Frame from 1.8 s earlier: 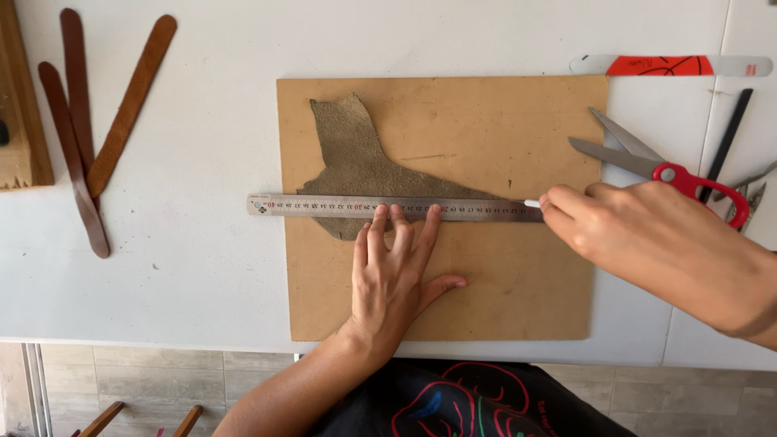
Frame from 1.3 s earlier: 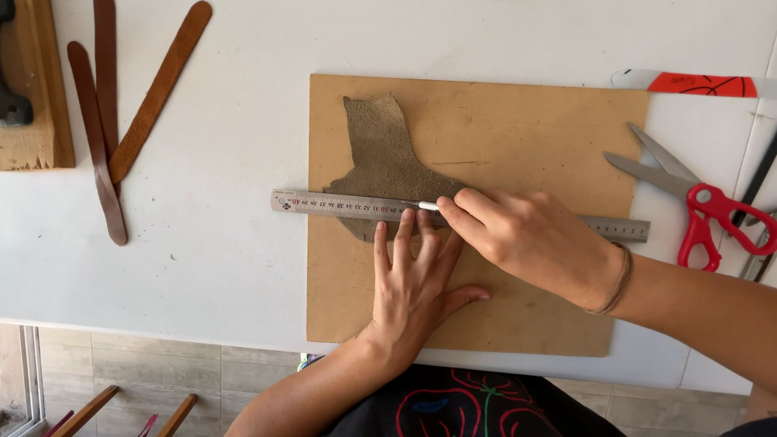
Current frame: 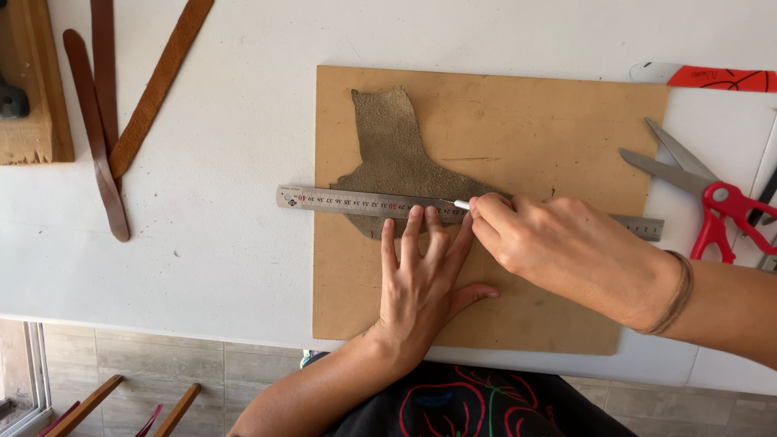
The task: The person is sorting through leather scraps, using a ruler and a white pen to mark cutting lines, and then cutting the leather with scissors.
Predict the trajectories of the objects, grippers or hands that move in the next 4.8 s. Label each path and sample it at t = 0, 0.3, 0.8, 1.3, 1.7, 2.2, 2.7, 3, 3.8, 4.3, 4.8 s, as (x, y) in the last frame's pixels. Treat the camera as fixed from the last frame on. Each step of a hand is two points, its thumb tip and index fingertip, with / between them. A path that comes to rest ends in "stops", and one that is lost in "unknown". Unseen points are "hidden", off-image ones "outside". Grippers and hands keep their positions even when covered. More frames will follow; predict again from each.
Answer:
white and silver craft knife: (465, 205) (474, 205) (485, 207) (508, 209) (522, 211) (549, 213) (587, 205) (507, 169) (479, 173) (514, 185) (511, 205)
right hand: (516, 205)/(515, 229) (515, 211)/(519, 227) (536, 208)/(538, 232) (581, 209)/(565, 237) (590, 209)/(578, 238) (635, 211)/(611, 243) (667, 219)/(612, 200) (494, 198)/(503, 161) (472, 181)/(496, 179) (544, 193)/(530, 179) (570, 207)/(525, 201)

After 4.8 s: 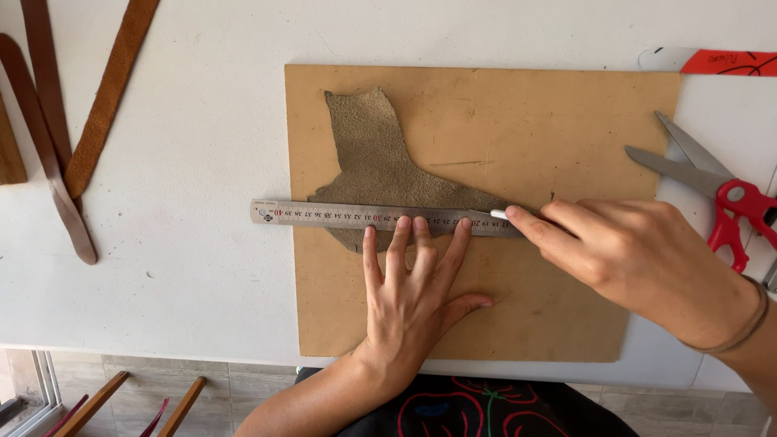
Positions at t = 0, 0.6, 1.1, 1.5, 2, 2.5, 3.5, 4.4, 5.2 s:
white and silver craft knife: (503, 215) (505, 218) (529, 219) (550, 221) (578, 226) (371, 221) (379, 212) (446, 215) (502, 217)
left hand: (500, 300)/(466, 222) (498, 298)/(466, 222) (499, 296)/(467, 223) (497, 296)/(466, 223) (490, 309)/(461, 227) (462, 311)/(438, 232) (457, 308)/(438, 229) (465, 306)/(437, 224) (470, 299)/(444, 224)
right hand: (566, 217)/(517, 211) (608, 231)/(525, 216) (643, 233)/(550, 215) (669, 237)/(568, 219) (614, 252)/(591, 215) (404, 221)/(395, 218) (446, 213)/(422, 229) (524, 220)/(478, 218) (580, 221)/(549, 234)

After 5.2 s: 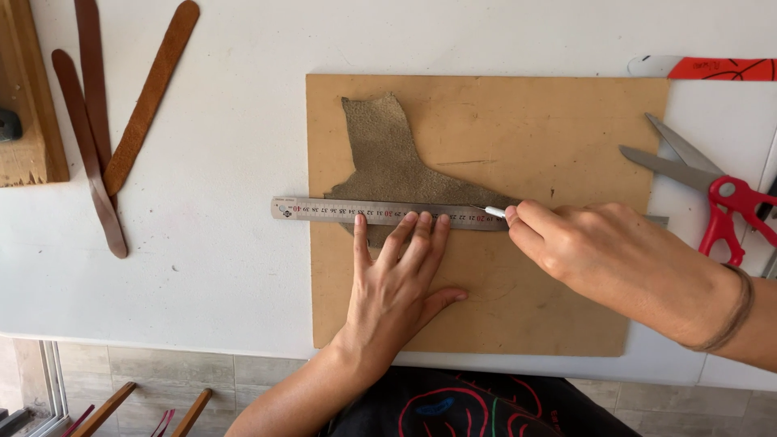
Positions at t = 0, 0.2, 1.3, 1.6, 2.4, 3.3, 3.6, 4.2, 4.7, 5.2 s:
white and silver craft knife: (499, 212) (511, 214) (520, 214) (537, 212) (531, 212) (551, 216) (564, 219) (564, 202) (529, 210) (535, 214)
left hand: (470, 292)/(444, 218) (473, 290)/(445, 218) (491, 286)/(466, 218) (493, 287)/(466, 218) (533, 297)/(515, 220) (533, 283)/(515, 217) stops
right hand: (572, 214)/(543, 227) (584, 215)/(550, 222) (615, 217)/(574, 237) (647, 220)/(589, 233) (635, 211)/(576, 218) (652, 214)/(636, 259) (651, 219)/(636, 253) (601, 212)/(582, 198) (578, 207)/(546, 209) (599, 214)/(555, 211)

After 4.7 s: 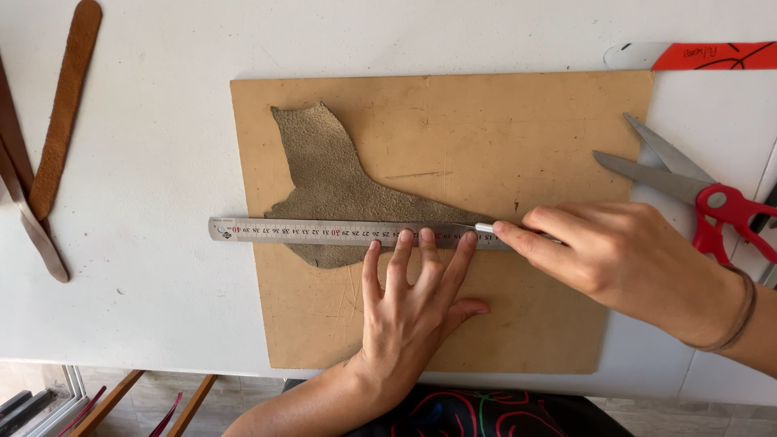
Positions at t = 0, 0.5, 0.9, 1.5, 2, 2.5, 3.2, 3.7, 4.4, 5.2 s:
white and silver craft knife: (488, 228) (496, 229) (525, 231) (561, 206) (483, 199) (487, 182) (534, 232) (522, 226) (549, 223) (531, 161)
left hand: (499, 307)/(469, 236) (498, 305)/(471, 235) (497, 303)/(472, 237) (497, 306)/(471, 240) (500, 318)/(476, 243) (497, 317)/(473, 243) (498, 318)/(475, 244) (504, 317)/(480, 242) (503, 318)/(481, 242) (499, 328)/(478, 247)
right hand: (542, 225)/(505, 228) (568, 230)/(518, 227) (613, 233)/(547, 230) (583, 225)/(569, 193) (473, 220)/(494, 220) (471, 209)/(502, 215) (589, 234)/(563, 231) (580, 222)/(548, 230) (604, 227)/(574, 228) (438, 226)/(459, 213)

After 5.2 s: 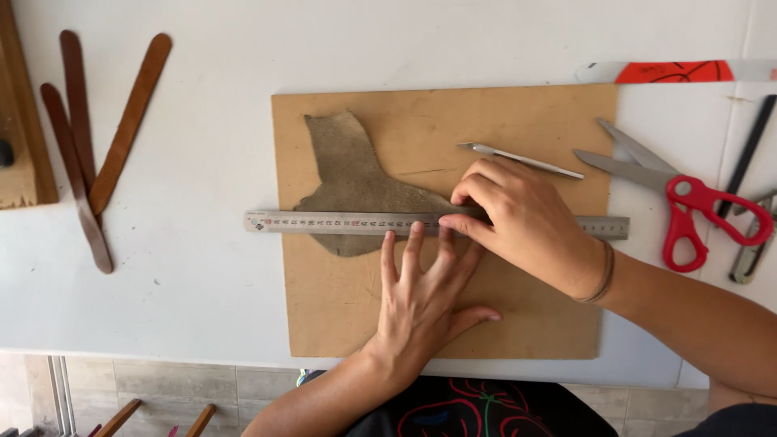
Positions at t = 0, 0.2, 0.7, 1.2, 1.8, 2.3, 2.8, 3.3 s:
white and silver craft knife: (522, 160) (522, 160) (522, 160) (522, 160) (522, 160) (481, 156) (319, 214) (336, 219)
left hand: (503, 312)/(481, 233) (500, 317)/(475, 232) (494, 319)/(470, 237) (473, 310)/(455, 240) (406, 294)/(386, 235) (402, 304)/(383, 232) stops
right hand: (446, 214)/(463, 204) (427, 212)/(434, 188) (394, 216)/(398, 168) (406, 207)/(407, 210) (447, 239)/(439, 228) (484, 167)/(487, 156) (347, 215)/(325, 210) (395, 212)/(344, 212)

